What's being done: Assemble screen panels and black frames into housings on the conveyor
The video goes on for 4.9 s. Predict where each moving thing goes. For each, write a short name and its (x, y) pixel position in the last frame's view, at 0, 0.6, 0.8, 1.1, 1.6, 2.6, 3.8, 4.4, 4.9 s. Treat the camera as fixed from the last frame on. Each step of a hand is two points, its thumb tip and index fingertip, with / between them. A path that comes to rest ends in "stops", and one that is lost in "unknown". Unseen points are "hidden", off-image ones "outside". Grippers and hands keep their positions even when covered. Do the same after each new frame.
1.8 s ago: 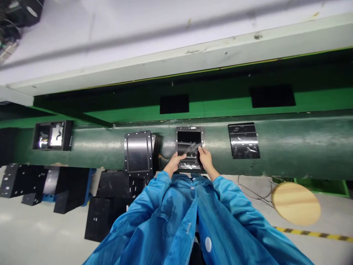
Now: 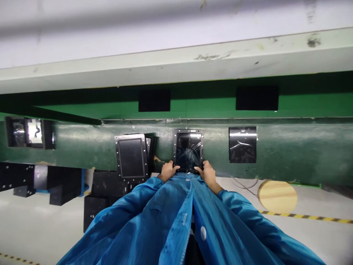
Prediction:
glossy black screen panel: (189, 151) (189, 153) (188, 153) (190, 150) (185, 157) hidden hidden hidden hidden
black recessed cover plate: (132, 156) (132, 156) (132, 156) (132, 156) (135, 153) (185, 157) (186, 150) stops
black recessed cover plate: hidden hidden hidden hidden hidden (134, 160) (138, 154) (117, 151) (152, 156)
left hand: (179, 166)/(174, 165) (179, 139)/(175, 131) unknown
right hand: (197, 166)/(202, 165) (198, 136)/(201, 127) (197, 135)/(198, 130) (199, 131)/(199, 128) (175, 144)/(175, 143) (196, 150)/(194, 149) unknown

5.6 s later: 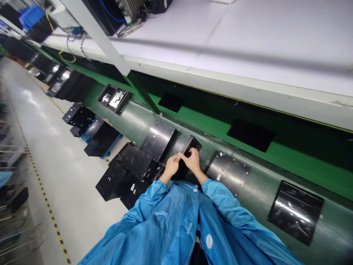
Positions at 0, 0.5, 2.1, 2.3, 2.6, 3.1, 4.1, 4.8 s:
glossy black screen panel: (171, 102) (171, 102) hidden hidden hidden (191, 100) (234, 187) (223, 178)
black recessed cover plate: (186, 155) (183, 155) (161, 141) stops
black housing frame with cutouts: (191, 155) (190, 154) (222, 174) (222, 177) (221, 180) (224, 180) stops
right hand: (181, 153)/(189, 154) (180, 153)/(188, 154) (242, 173)/(247, 181) (242, 173)/(248, 181) (240, 176)/(246, 182) (251, 167)/(256, 167) (234, 190)/(230, 188) (228, 187)/(235, 187)

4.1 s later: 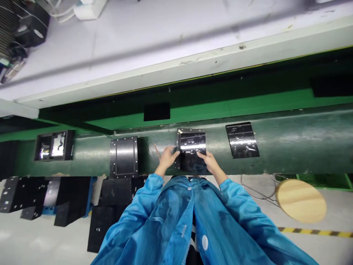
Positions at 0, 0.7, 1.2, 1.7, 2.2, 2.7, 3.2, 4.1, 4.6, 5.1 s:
black recessed cover plate: (124, 157) (124, 157) (124, 157) (124, 157) (124, 157) (124, 157) (131, 159) (182, 145) stops
black recessed cover plate: hidden hidden hidden hidden hidden hidden (110, 152) (123, 153) (119, 154) (104, 157)
left hand: (176, 151)/(174, 147) (181, 162)/(178, 158) (182, 165)/(178, 162) (181, 160)/(178, 158) (181, 135)/(180, 132) (169, 135)/(165, 131) (128, 156)/(127, 152) (125, 151)/(114, 152) (134, 158)/(122, 151) (97, 159)/(103, 163)
right hand: (197, 153)/(197, 153) (197, 153)/(202, 149) (201, 167)/(208, 165) (202, 156)/(209, 153) (198, 134)/(199, 130) (200, 130)/(202, 127) (172, 149)/(173, 147) (179, 145)/(180, 145) (128, 145)/(129, 150) unknown

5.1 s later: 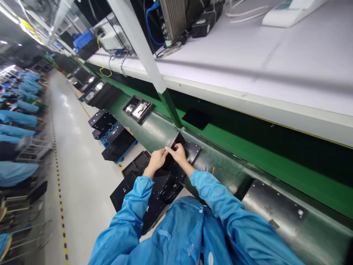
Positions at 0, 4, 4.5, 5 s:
glossy black screen panel: (196, 119) (258, 215) (252, 211) (257, 215)
black recessed cover plate: (173, 153) (180, 162) stops
black housing frame with cutouts: (178, 152) (258, 217) (252, 214) (256, 217)
left hand: (168, 152)/(168, 157) (239, 211)/(232, 199) (231, 219)/(224, 216) (242, 206)/(239, 193)

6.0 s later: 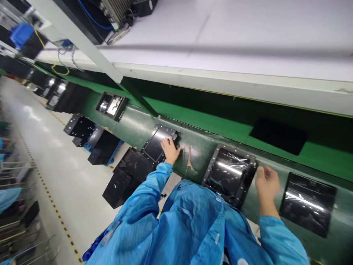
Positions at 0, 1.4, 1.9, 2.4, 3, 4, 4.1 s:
black recessed cover plate: (159, 144) (227, 178) (251, 188) (278, 200) stops
black recessed cover plate: hidden (160, 146) (160, 146) (160, 146) (162, 147) (177, 155) (176, 156)
left hand: (183, 148)/(176, 139) (219, 176)/(215, 163) unknown
right hand: (259, 168)/(260, 166) (247, 189)/(250, 186) unknown

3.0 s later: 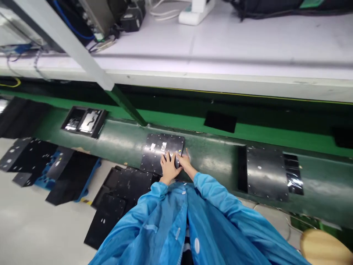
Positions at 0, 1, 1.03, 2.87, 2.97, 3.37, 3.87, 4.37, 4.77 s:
glossy black screen panel: (221, 121) (221, 121) (221, 121) (214, 111) (218, 113) (220, 153) (212, 157) (208, 158) (208, 157)
black recessed cover plate: (162, 154) (180, 158) (180, 159) (166, 146) stops
black housing frame with cutouts: hidden (185, 158) (184, 158) (204, 160) stops
right hand: (176, 153)/(176, 157) (173, 155)/(179, 145) (173, 155)/(179, 145) (216, 155)/(217, 154) (213, 152)/(211, 153) (208, 154)/(207, 156) (207, 154)/(210, 156) (206, 153)/(208, 155) (211, 172)/(217, 170)

